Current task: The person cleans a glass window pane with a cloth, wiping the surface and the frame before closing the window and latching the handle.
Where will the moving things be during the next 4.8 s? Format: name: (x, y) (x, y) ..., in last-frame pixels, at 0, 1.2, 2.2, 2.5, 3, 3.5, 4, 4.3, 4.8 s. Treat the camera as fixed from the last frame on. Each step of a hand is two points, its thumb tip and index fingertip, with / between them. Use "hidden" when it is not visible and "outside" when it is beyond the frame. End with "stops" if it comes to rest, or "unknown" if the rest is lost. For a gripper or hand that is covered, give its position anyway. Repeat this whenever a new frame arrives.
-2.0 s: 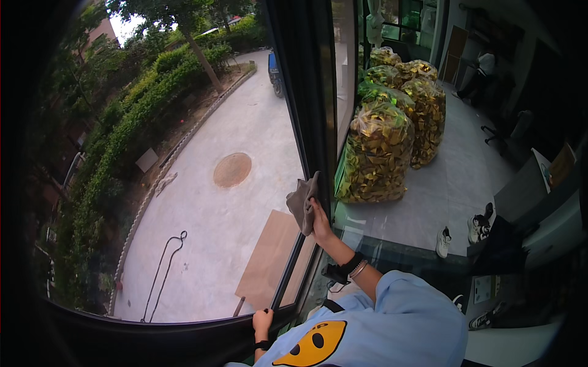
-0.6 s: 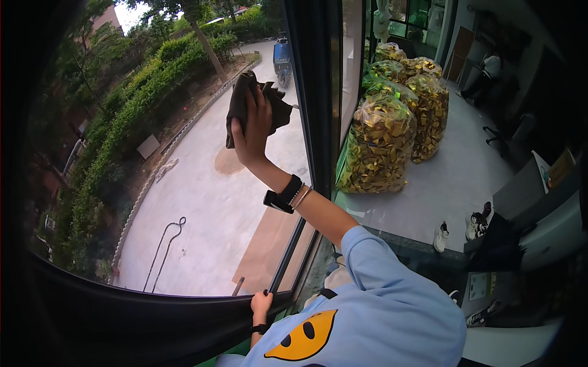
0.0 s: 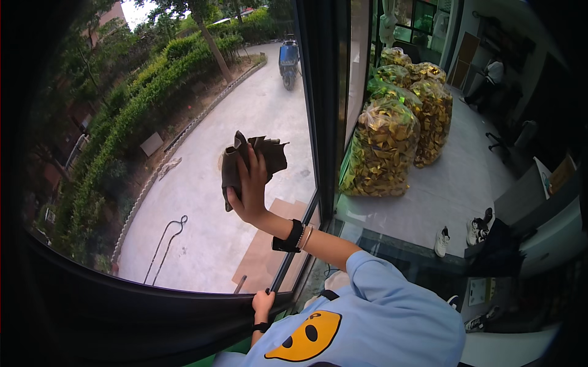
gray-brown cleaning cloth: (252, 165) (248, 125) (285, 63) (284, 70) (236, 171) (243, 129) (298, 59) (272, 60) (194, 166)
right hand: (226, 186)/(238, 152) (223, 149)/(236, 114) (269, 63)/(284, 44) (274, 68)/(287, 56) (214, 206)/(215, 170) (222, 157)/(231, 117) (291, 59)/(299, 50) (261, 66)/(273, 43) (194, 205)/(170, 180)

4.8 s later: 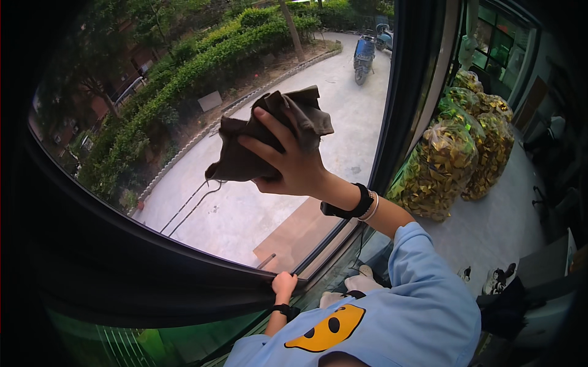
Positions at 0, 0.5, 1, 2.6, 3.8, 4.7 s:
gray-brown cleaning cloth: (268, 136) (383, 23) (364, 23) (228, 34) (381, 19) (358, 106)
right hand: (256, 174)/(240, 143) (377, 23)/(386, 11) (352, 18)/(370, 1) (214, 91)/(183, 46) (370, 26)/(386, 6) (348, 123)/(345, 105)

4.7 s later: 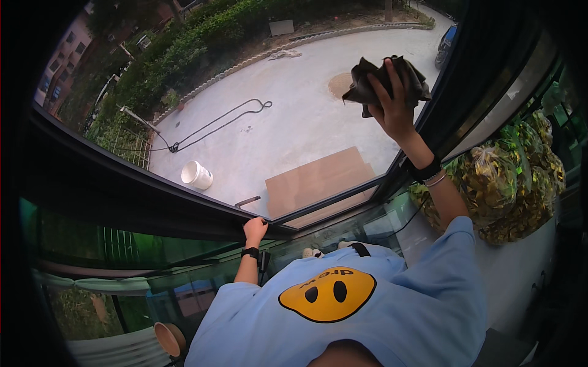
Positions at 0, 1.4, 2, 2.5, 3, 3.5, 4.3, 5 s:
gray-brown cleaning cloth: (386, 84) (282, 212) (238, 287) (216, 297) (181, 285) (161, 279) (80, 267) (70, 261)
left hand: (267, 225)/(264, 223) (289, 302)/(292, 300) (247, 312)/(238, 301) (221, 305)/(221, 306) (183, 290)/(181, 290) (159, 289)/(163, 274) (83, 271)/(76, 263) (71, 257)/(63, 257)
right hand: (369, 99)/(366, 77) (286, 221)/(275, 219) (237, 285)/(231, 279) (215, 298)/(207, 283) (175, 283)/(178, 278) (164, 289)/(160, 284) (147, 277)/(146, 277) (152, 275)/(152, 274)

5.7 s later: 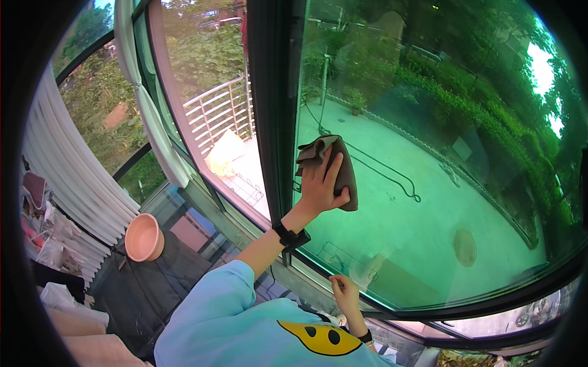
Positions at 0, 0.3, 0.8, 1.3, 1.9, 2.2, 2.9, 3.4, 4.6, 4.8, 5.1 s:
gray-brown cleaning cloth: (327, 168) (302, 109) (273, 50) (278, 175) (276, 158) (302, 58) (321, 172) (431, 126) (384, 230) (392, 233) (445, 244)
left hand: (350, 186)/(339, 151) (307, 116)/(304, 93) (280, 36)/(244, 12) (282, 173)/(259, 158) (282, 153)/(261, 138) (307, 24)/outside (341, 187)/(333, 158) (458, 167)/(480, 124) (367, 243)/(381, 225) (372, 250)/(385, 232) (360, 257)/(375, 246)
right hand: (333, 281)/(332, 279) (344, 284)/(343, 282) (330, 279)/(329, 278) (324, 281)/(323, 280) (350, 279)/(348, 278) (334, 280)/(332, 279) (320, 271)/(319, 265) (392, 243)/(422, 233) (366, 237)/(398, 229) (381, 233)/(406, 224) (444, 251)/(468, 241)

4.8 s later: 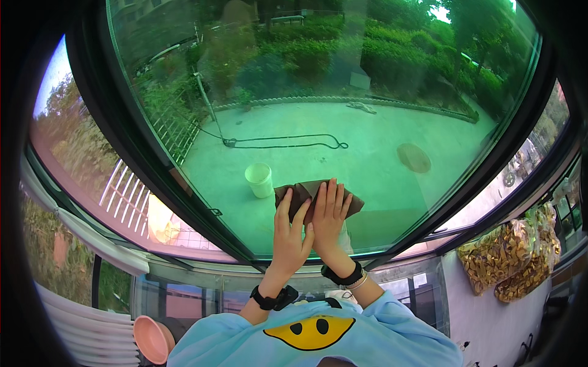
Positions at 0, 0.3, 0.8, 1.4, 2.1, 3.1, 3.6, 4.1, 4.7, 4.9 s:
gray-brown cleaning cloth: (317, 199) (372, 177) (447, 163) (470, 119) (520, 128) (513, 145) (508, 152) (491, 144) (408, 130) (327, 178)
green-tinted sliding window sash: (317, 110) (317, 110) (317, 110) (317, 110) (329, 137) (320, 169) (324, 175) (327, 180) (314, 166) (307, 153)
left hand: (309, 225)/(308, 203) (304, 237)/(308, 220) (257, 254)/(260, 246) (243, 258)/(244, 250) (185, 196)/(155, 193) (186, 199)/(156, 193) (184, 197)/(154, 198) (182, 196)/(155, 194) (187, 202)/(160, 195) (188, 204)/(162, 199)
right hand: (309, 205)/(324, 183) (377, 182)/(393, 160) (434, 159)/(463, 150) (450, 121)/(462, 97) (518, 127)/(517, 121) (522, 133)/(512, 131) (520, 132)/(511, 134) (500, 128)/(492, 130) (368, 118)/(382, 85) (307, 184)/(296, 168)

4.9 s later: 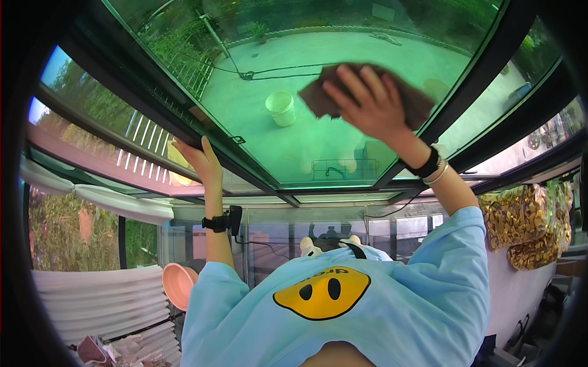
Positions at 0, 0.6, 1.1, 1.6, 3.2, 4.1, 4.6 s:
gray-brown cleaning cloth: (366, 95) (325, 45) (251, 110) (300, 177) (339, 157) (428, 87) (491, 40)
green-tinted sliding window sash: (340, 69) (314, 96) (297, 85) stops
left hand: (206, 137)/(176, 137) (217, 141)/(187, 137) (219, 175)/(208, 159) (234, 201)/(234, 192) (253, 204)/(260, 200) (314, 203)/(320, 199) (352, 208)/(356, 206)
right hand: (342, 101)/(329, 82) (304, 50)/(276, 30) (236, 116)/(218, 105) (287, 176)/(271, 173) (335, 157)/(320, 151) unknown

